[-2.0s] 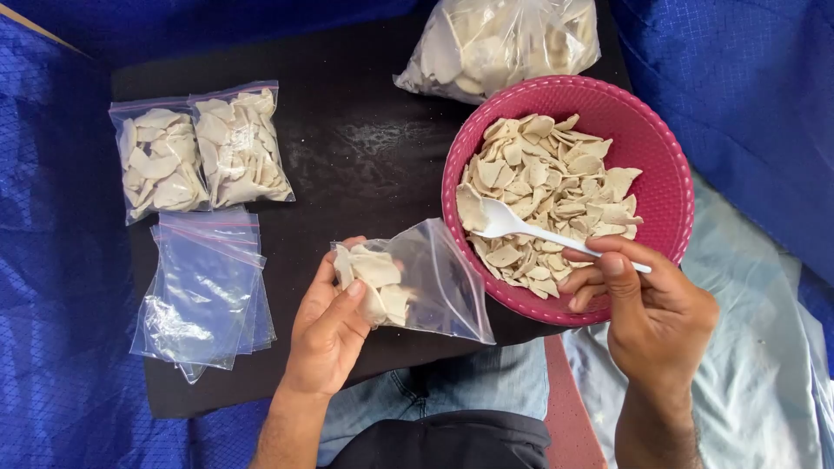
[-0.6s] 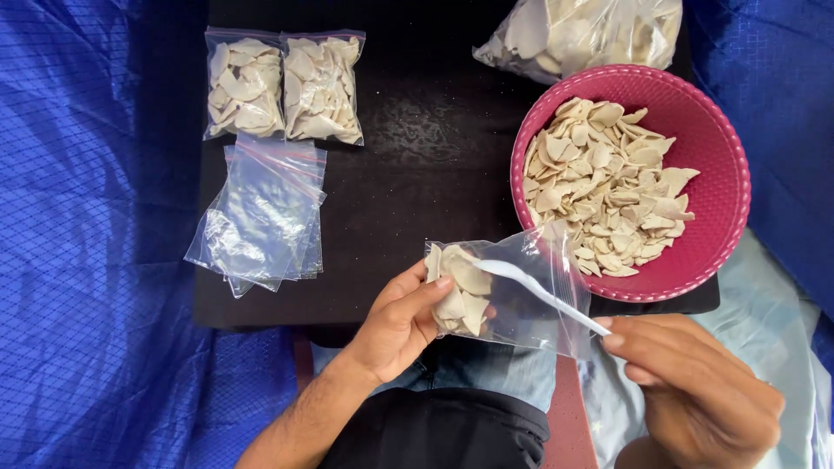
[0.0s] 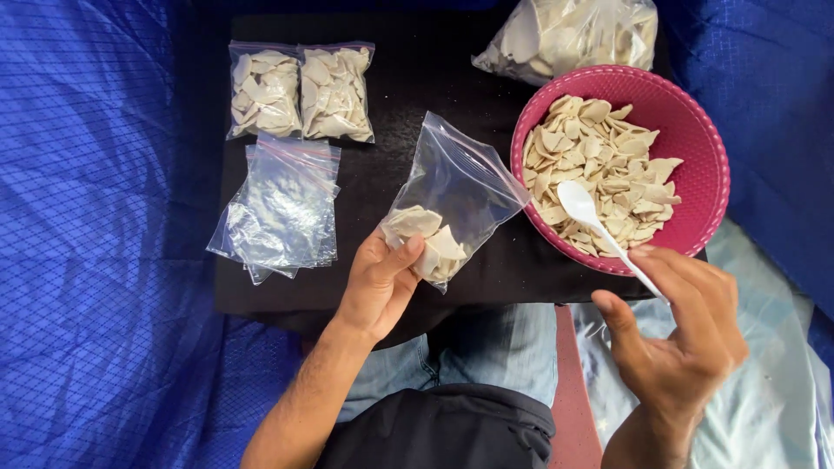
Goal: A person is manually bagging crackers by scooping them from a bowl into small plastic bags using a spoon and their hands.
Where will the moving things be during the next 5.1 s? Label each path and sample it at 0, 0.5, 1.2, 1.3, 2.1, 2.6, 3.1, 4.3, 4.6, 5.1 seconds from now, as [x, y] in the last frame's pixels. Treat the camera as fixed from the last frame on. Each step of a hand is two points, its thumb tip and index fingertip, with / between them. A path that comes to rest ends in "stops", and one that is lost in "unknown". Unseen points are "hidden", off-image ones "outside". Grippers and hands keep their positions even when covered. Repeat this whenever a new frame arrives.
partly filled small zip bag of crackers: [450, 205] [431, 214] [406, 127] [408, 131] [426, 153] [412, 135] [390, 145] [409, 145] [390, 149] [393, 146]
left hand: [416, 239]/[422, 211] [378, 182]/[415, 169] [387, 183]/[379, 135] [385, 184]/[376, 141] [393, 191]/[380, 165] [388, 186]/[377, 154] [381, 185]/[364, 146] [374, 181]/[381, 156] [378, 187]/[385, 153] [375, 176]/[376, 170]
right hand: [600, 287]/[636, 263] [416, 245]/[409, 200] [399, 182]/[403, 164] [403, 187]/[407, 174] [412, 199]/[417, 163] [420, 181]/[412, 165] [410, 177]/[403, 186] [409, 186]/[404, 184] [404, 184]/[397, 184] [407, 195]/[403, 187]

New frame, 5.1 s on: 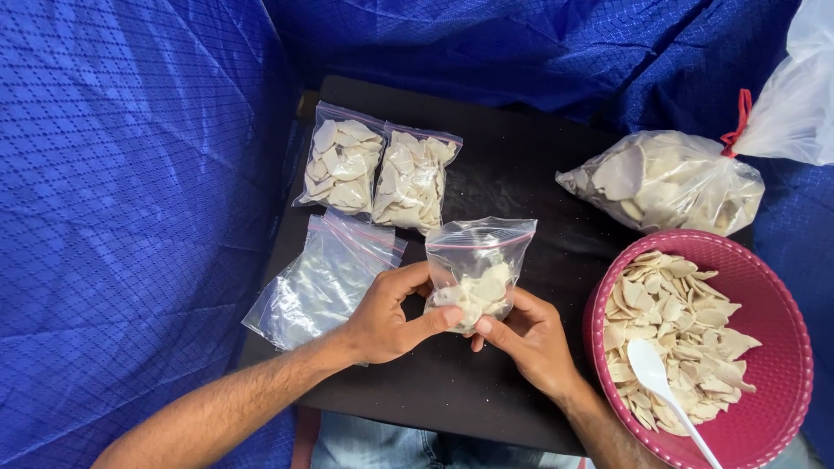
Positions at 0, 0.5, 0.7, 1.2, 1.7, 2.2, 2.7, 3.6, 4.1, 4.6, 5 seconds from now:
partly filled small zip bag of crackers: [477, 272] [489, 294] [482, 271] [490, 269] [486, 277] [489, 274] [499, 267] [487, 266] [471, 263] [462, 275] [461, 276]
left hand: [457, 311]/[456, 297] [465, 328]/[461, 281] [455, 301]/[459, 283] [447, 306]/[450, 284] [448, 303]/[450, 291] [456, 303]/[453, 287] [455, 312]/[455, 274] [463, 323]/[471, 284] [457, 314]/[457, 277] [457, 322]/[458, 288] [463, 329]/[478, 285]
right hand: [478, 325]/[473, 308] [491, 313]/[487, 296] [489, 308]/[481, 289] [493, 307]/[487, 283] [485, 314]/[485, 292] [491, 311]/[490, 287] [492, 312]/[495, 288] [507, 303]/[495, 288] [476, 340]/[484, 286] [487, 333]/[495, 288] [494, 326]/[501, 293]

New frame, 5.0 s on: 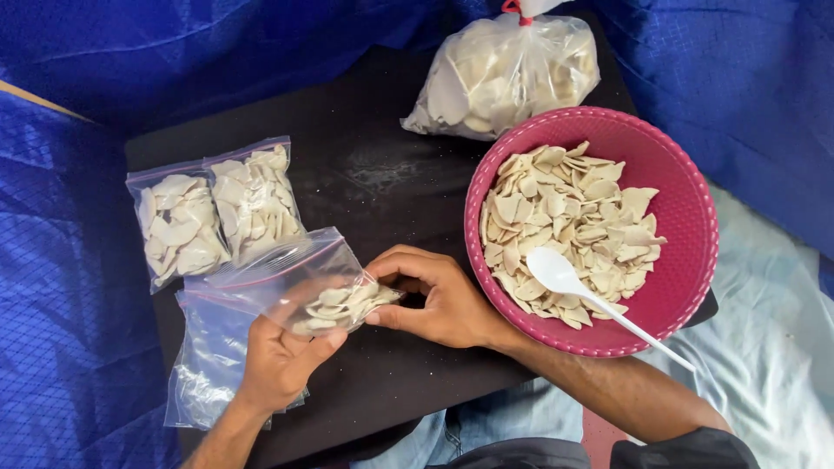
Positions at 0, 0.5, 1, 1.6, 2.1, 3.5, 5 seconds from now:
partly filled small zip bag of crackers: [313, 287] [309, 287] [329, 286] [360, 270] [377, 255] [331, 256] [354, 255]
left hand: [343, 334]/[342, 284] [348, 341]/[326, 291] [350, 336]/[322, 280] [342, 342]/[325, 297] [311, 340]/[294, 287] [297, 330]/[297, 278] [307, 322]/[313, 287]
right hand: [368, 319]/[361, 282] [368, 317]/[362, 295] [363, 319]/[357, 297] [390, 307]/[388, 294] [401, 290]/[398, 275] [371, 312]/[365, 286] [369, 313]/[366, 269]

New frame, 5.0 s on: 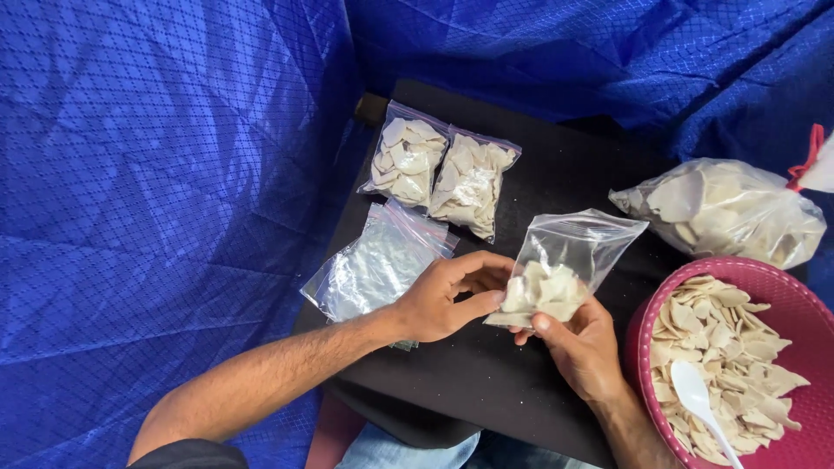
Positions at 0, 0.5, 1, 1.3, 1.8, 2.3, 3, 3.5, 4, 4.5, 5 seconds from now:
partly filled small zip bag of crackers: [562, 270] [551, 261] [548, 283] [542, 279] [532, 282] [525, 288] [503, 270] [499, 271] [498, 263] [486, 270] [507, 290]
left hand: [503, 295]/[521, 273] [511, 317]/[518, 266] [516, 321]/[517, 290] [518, 325]/[521, 287] [514, 314]/[519, 286] [515, 310]/[520, 277] [518, 338]/[517, 286] [518, 326]/[523, 282] [511, 314]/[514, 281] [505, 308]/[512, 285] [497, 287]/[536, 271]
right hand: [535, 321]/[536, 285] [546, 312]/[536, 288] [527, 322]/[527, 305] [539, 314]/[535, 307] [531, 319]/[535, 306] [530, 320]/[536, 294] [520, 329]/[537, 297] [529, 322]/[545, 296] [535, 322]/[540, 296] [534, 328]/[534, 297] [530, 337]/[536, 305]

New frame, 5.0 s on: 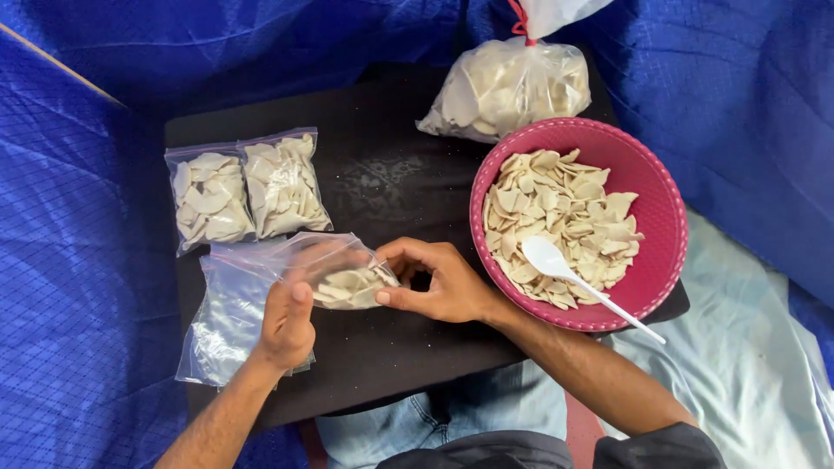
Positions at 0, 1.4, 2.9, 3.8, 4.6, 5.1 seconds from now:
white plastic spoon: [581, 283] [575, 188] [580, 217] [571, 228] [580, 258] [570, 269]
partly filled small zip bag of crackers: [326, 271] [441, 283] [455, 293] stops
left hand: [296, 279]/[345, 239] [464, 296]/[458, 264] [502, 332]/[456, 313] [495, 333]/[457, 307] [496, 332]/[457, 304] [494, 329]/[461, 293]
right hand: [377, 297]/[371, 265] [624, 203]/[601, 183] [599, 203]/[618, 247] [579, 220]/[590, 227] [587, 258]/[595, 254] [580, 277]/[588, 271]

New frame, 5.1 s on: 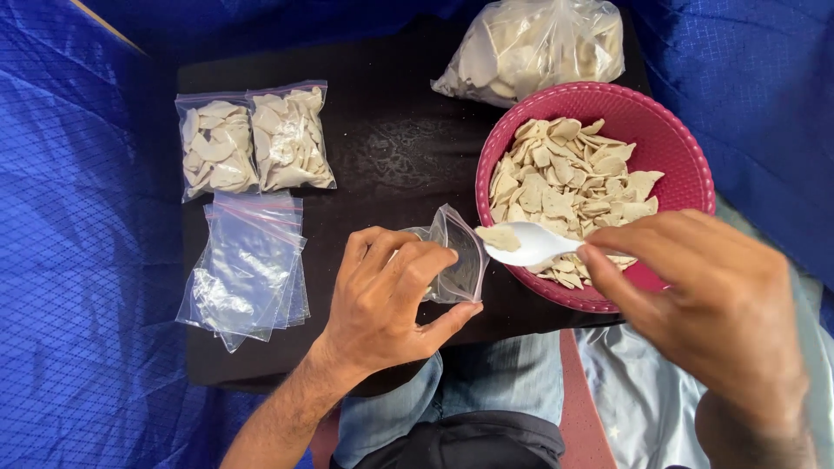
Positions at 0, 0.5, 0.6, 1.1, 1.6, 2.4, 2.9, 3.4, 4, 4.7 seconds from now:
white plastic spoon: [572, 245] [607, 225] [606, 238] [583, 247] [597, 259] [564, 251] [493, 263] [472, 276] [479, 271] [673, 199]
partly filled small zip bag of crackers: [442, 257] [434, 254] [438, 254] [452, 252] [448, 250] [443, 253] [436, 263] [425, 272] [419, 281] [437, 251]
left hand: [484, 300]/[450, 258] [476, 291]/[443, 268] [479, 292]/[446, 272] [493, 290]/[454, 272] [491, 291]/[447, 276] [496, 294]/[456, 276] [472, 301]/[429, 277] [458, 313]/[418, 285] [436, 307]/[409, 295] [454, 280]/[437, 273]
right hand: [581, 253]/[590, 246] [618, 227]/[636, 228] [609, 242]/[629, 241] [583, 255]/[596, 253] [605, 266]/[612, 258] [577, 254]/[588, 251] [499, 270]/[519, 273] [477, 277]/[500, 285] [492, 271]/[510, 276] [697, 197]/[705, 200]

